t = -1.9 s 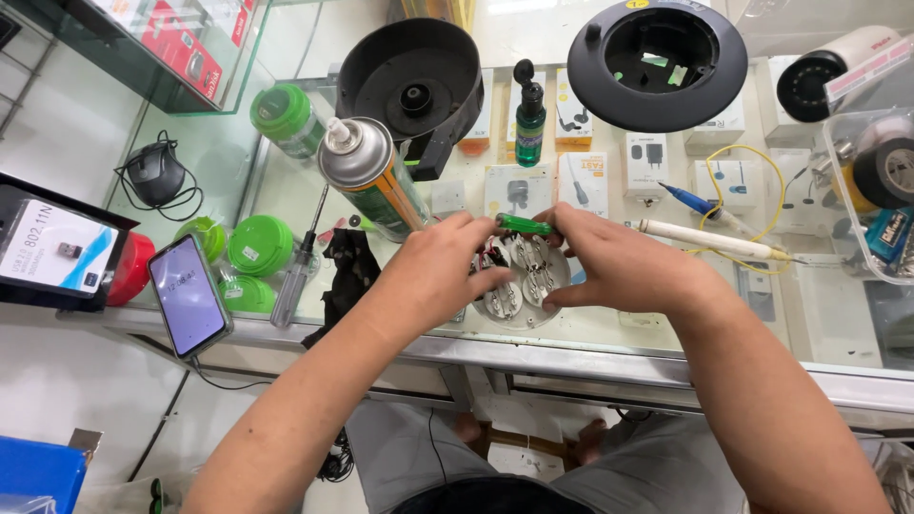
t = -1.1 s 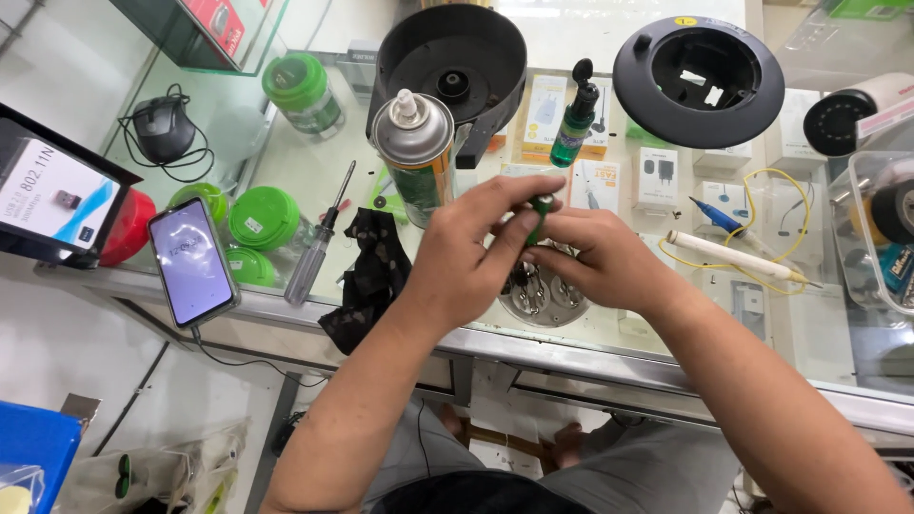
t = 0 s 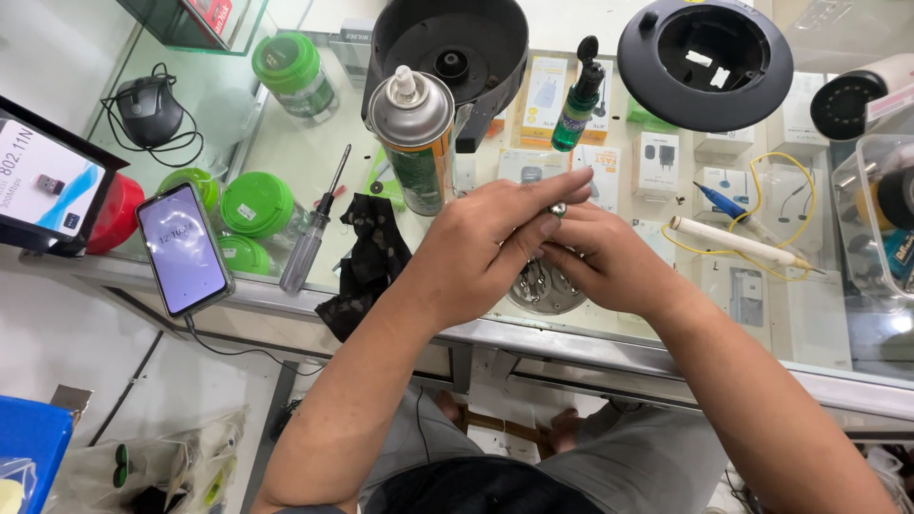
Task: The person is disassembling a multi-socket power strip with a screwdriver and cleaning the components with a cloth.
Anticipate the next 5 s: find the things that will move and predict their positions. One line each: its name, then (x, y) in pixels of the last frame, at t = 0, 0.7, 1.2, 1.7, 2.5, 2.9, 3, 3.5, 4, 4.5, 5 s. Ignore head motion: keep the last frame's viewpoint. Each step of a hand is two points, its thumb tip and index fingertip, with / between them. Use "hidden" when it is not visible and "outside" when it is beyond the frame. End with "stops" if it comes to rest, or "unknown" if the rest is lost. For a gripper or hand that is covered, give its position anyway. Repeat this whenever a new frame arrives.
green-handled screwdriver: (556, 213) (562, 214) (566, 228) (559, 220) (560, 225) (567, 221) (561, 226) (644, 185) (590, 224) (575, 229) (575, 228)
round white socket plate: (546, 286) (540, 295) (543, 297) (538, 297) (529, 297) (533, 299) (531, 299) (547, 267) stops
left hand: (551, 215)/(588, 176) (543, 211)/(580, 184) (541, 219)/(586, 180) (538, 224)/(581, 184) (577, 232)/(559, 221) (556, 218)/(598, 193) (573, 229)/(589, 210) (504, 272)/(510, 239) (510, 279)/(515, 245) (511, 274)/(512, 247) (508, 275)/(504, 259)
right hand: (536, 248)/(523, 247) (534, 250)/(547, 272) (540, 257)/(535, 272) (538, 253)/(527, 274) (518, 250)/(501, 256) (528, 255)/(530, 281) (527, 255)/(505, 265) (635, 221)/(596, 233) (549, 314)/(590, 283) stops

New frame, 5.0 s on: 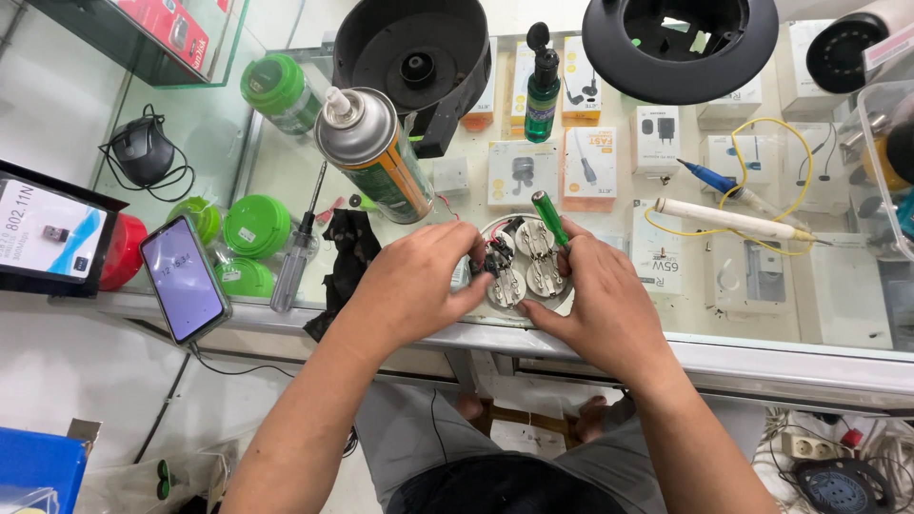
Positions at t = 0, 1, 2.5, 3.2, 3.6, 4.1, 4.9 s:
green-handled screwdriver: (551, 221) (543, 221) (573, 217) (577, 215) (575, 217) (586, 212) (662, 231)
round white socket plate: (524, 264) (531, 272) (530, 278) (530, 273) (527, 276) (528, 279) (542, 283)
red wire with small black components: (496, 253) (506, 237) (510, 233) (498, 234) (476, 200) (473, 216) (473, 216)
left hand: (481, 278)/(475, 263) (484, 288)/(492, 273) (498, 254)/(497, 244) (501, 248)/(496, 234) (485, 210)/(473, 193) (466, 217)/(501, 193) (433, 349)/(446, 336)
right hand: (527, 312)/(565, 280) (531, 317)/(566, 282) (539, 327)/(571, 284) (538, 323)/(570, 279) (540, 326)/(569, 283) (540, 324)/(570, 283) (664, 271)/(670, 268)

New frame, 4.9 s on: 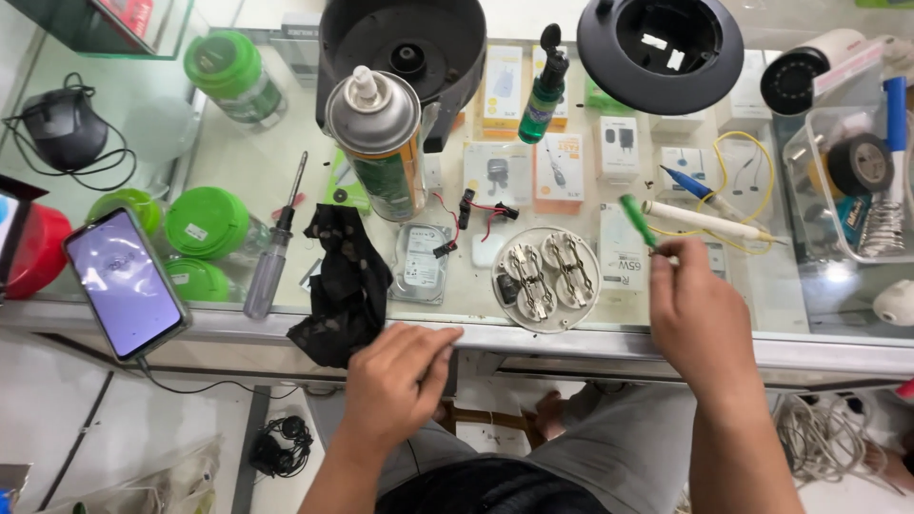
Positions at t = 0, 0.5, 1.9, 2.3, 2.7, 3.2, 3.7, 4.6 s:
green-handled screwdriver: (643, 228) (605, 219) (601, 228) stops
white and blue test probes with yellow wire: (706, 220) (706, 220) (706, 220) (689, 212) (752, 169) (742, 179) stops
left hand: (445, 348)/(457, 333) (457, 301)/(454, 306) (445, 299)/(439, 321) (442, 310)/(439, 272) (440, 307)/(443, 282) (442, 307)/(454, 301) stops
right hand: (660, 264)/(661, 262) (603, 233)/(614, 226) (684, 293)/(657, 296) (714, 237)/(724, 181) (770, 207)/(789, 172) (774, 179)/(791, 177) (684, 242)/(684, 238) (636, 192)/(643, 200)

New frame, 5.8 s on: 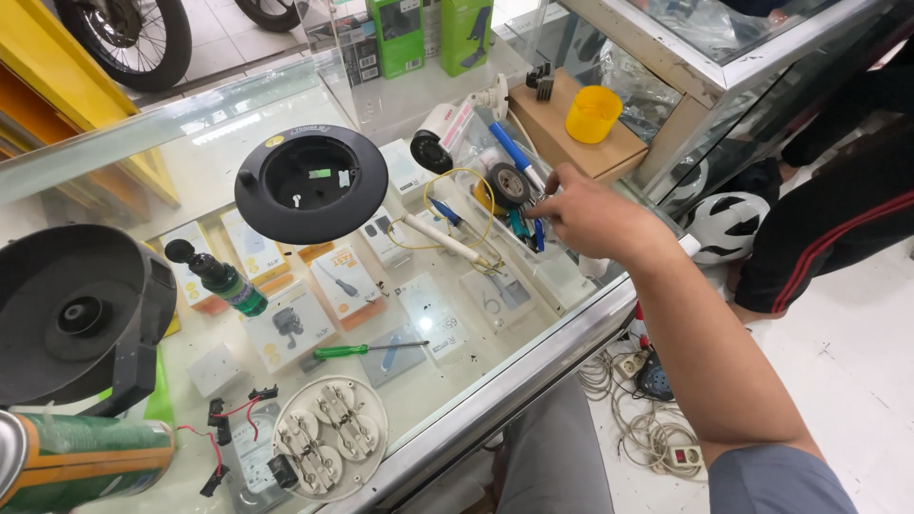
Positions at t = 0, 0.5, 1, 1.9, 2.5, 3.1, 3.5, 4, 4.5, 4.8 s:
round white socket plate: (330, 437) (330, 437) (330, 437) (330, 437) (330, 437) (330, 437) (330, 437) (328, 443) (340, 389) (350, 386)
red wire with small black components: (226, 424) (226, 424) (226, 424) (230, 408) (243, 391) stops
black cloth: outside outside outside outside outside outside outside outside (305, 495) (312, 489)
right hand: (555, 221)/(529, 220) (539, 254)/(534, 235) unknown

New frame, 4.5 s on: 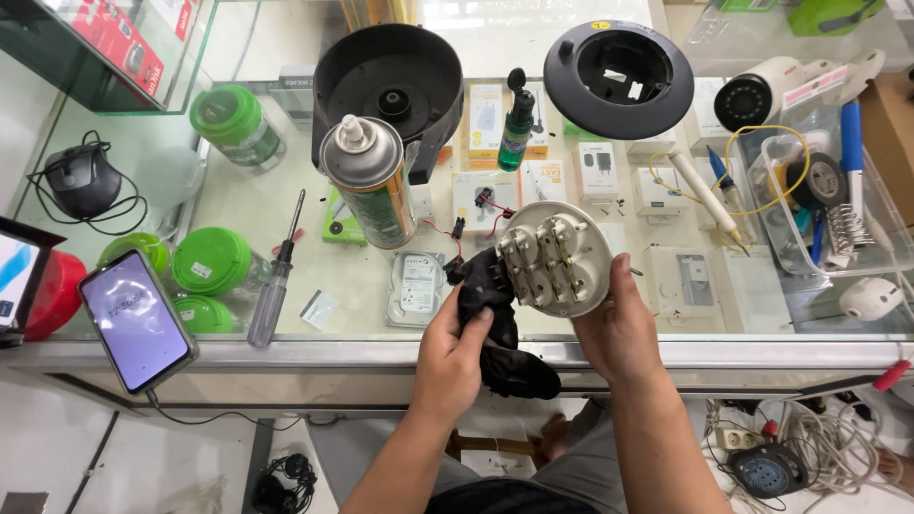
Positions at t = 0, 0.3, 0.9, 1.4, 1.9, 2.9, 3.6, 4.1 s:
round white socket plate: (556, 258) (573, 259) (589, 251) (614, 240) (617, 263) (614, 250) (605, 309) (587, 247)
black cloth: (496, 317) (506, 316) (550, 254) (494, 304) (561, 259) (505, 324) (559, 293) (517, 311)
left hand: (480, 308)/(486, 269) (493, 305)/(511, 285) (546, 308)/(578, 268) (463, 289)/(478, 250) (588, 306)/(594, 261) (478, 307)/(485, 281) (564, 306)/(583, 270) (570, 329)/(571, 298)
right hand: (624, 260)/(573, 234) (659, 244)/(565, 224) (645, 238)/(572, 216) (687, 231)/(608, 199) (673, 242)/(609, 207) (699, 263)/(661, 224) (741, 323)/(583, 292) (646, 262)/(620, 227)

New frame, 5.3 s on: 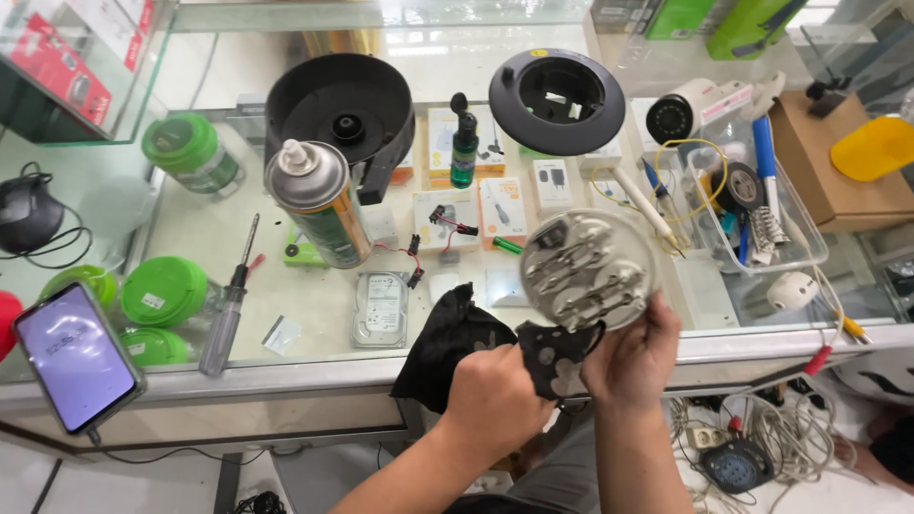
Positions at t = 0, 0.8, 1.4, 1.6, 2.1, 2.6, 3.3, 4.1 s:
round white socket plate: (587, 270) (606, 292) (621, 265) (594, 269) (615, 254) (540, 273) (548, 274) (540, 277)
black cloth: (466, 347) (465, 330) (472, 337) (464, 327) (481, 317) (471, 311) (477, 308) (493, 320)
left hand: (547, 375)/(524, 389) (525, 349)/(561, 321) (517, 353)/(530, 305) (543, 343)/(550, 302) (466, 325)/(469, 297) (496, 309)/(505, 297) (452, 291)/(484, 279) (494, 270)/(500, 266)
right hand: (661, 295)/(625, 257) (676, 299)/(627, 259) (690, 284)/(656, 237) (656, 287)/(623, 234) (677, 282)/(649, 239) (623, 254)/(576, 229) (594, 252)/(566, 236) (576, 272)/(553, 251)

